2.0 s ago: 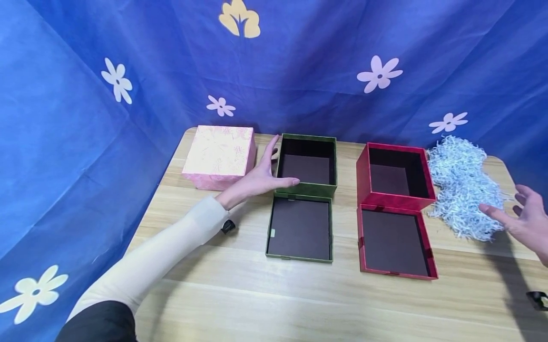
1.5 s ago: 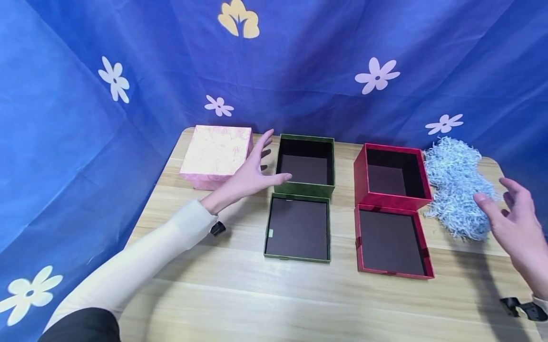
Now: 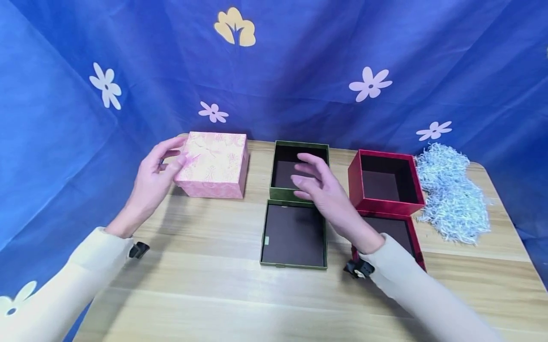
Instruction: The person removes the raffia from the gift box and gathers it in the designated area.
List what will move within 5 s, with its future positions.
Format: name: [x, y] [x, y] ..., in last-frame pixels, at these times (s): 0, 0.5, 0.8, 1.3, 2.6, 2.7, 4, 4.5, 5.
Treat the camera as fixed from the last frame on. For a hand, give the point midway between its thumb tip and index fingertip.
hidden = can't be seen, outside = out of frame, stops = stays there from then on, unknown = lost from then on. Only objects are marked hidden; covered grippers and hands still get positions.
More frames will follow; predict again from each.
pink patterned box lid: [211, 159] [211, 159] [211, 159] [211, 158] [206, 148] [205, 147] [196, 168] [169, 187] [185, 218]
left hand: [170, 148] [166, 143] [169, 143] [172, 145] [164, 133] [162, 131] [143, 174] [121, 182] [132, 213]
right hand: [282, 167] [243, 149] [235, 150] [225, 152] [221, 145] [222, 145] [220, 172] [209, 189] [203, 218]

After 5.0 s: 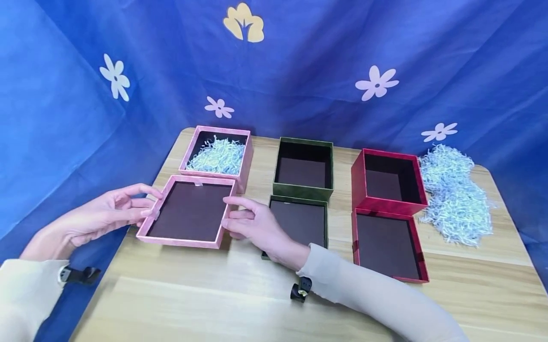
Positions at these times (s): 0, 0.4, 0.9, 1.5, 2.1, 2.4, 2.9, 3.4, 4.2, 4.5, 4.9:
pink patterned box lid: [189, 212] [199, 214] [203, 218] stops
bunch of light blue raffia: [218, 157] [218, 157] [218, 157] [218, 157] [218, 157] [218, 157] [206, 158] [203, 159] [207, 150] [211, 147] [218, 137]
left hand: [137, 205] [149, 210] [155, 214] [150, 177] [180, 145] [184, 145] stops
right hand: [207, 212] [209, 222] [214, 225] [218, 180] [195, 136] [193, 141] [183, 154] [183, 162] [193, 140] [200, 133] [203, 122]

